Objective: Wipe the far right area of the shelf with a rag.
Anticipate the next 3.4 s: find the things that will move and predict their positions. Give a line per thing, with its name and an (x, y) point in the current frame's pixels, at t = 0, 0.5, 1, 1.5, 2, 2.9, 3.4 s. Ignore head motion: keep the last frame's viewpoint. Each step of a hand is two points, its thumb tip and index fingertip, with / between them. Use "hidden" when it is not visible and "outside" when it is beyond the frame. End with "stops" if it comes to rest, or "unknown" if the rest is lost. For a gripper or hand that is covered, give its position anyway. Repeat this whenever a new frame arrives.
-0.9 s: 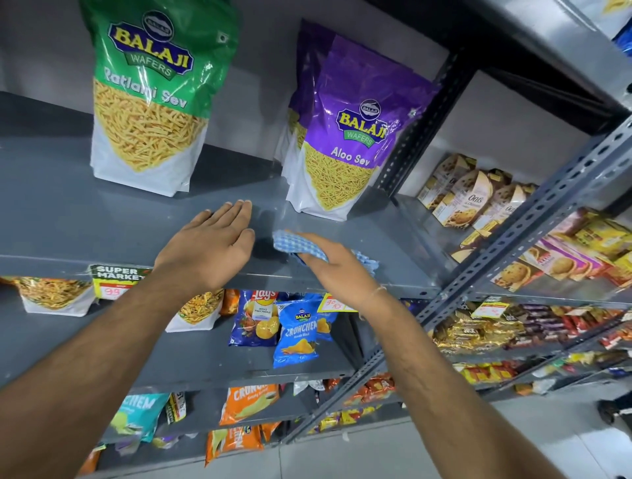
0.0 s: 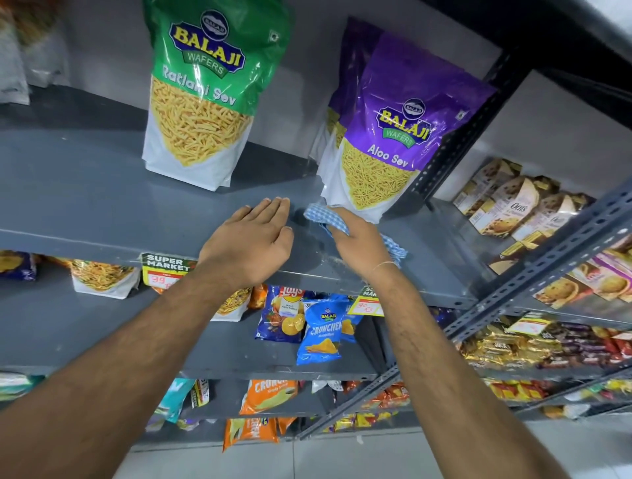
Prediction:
blue checkered rag: (341, 226) (385, 246) (365, 254) (341, 274) (419, 247) (127, 379) (74, 301)
left hand: (285, 224)/(286, 195) (283, 218)/(283, 191) (282, 214)/(284, 189) (283, 213)/(288, 192) (285, 218)/(286, 195) (40, 317)/(87, 313) outside/(18, 315)
right hand: (330, 228)/(320, 209) (383, 246)/(374, 231) (384, 254)/(370, 240) (333, 286)/(314, 253) (403, 248)/(396, 235) (120, 354)/(107, 356) (69, 313)/(71, 292)

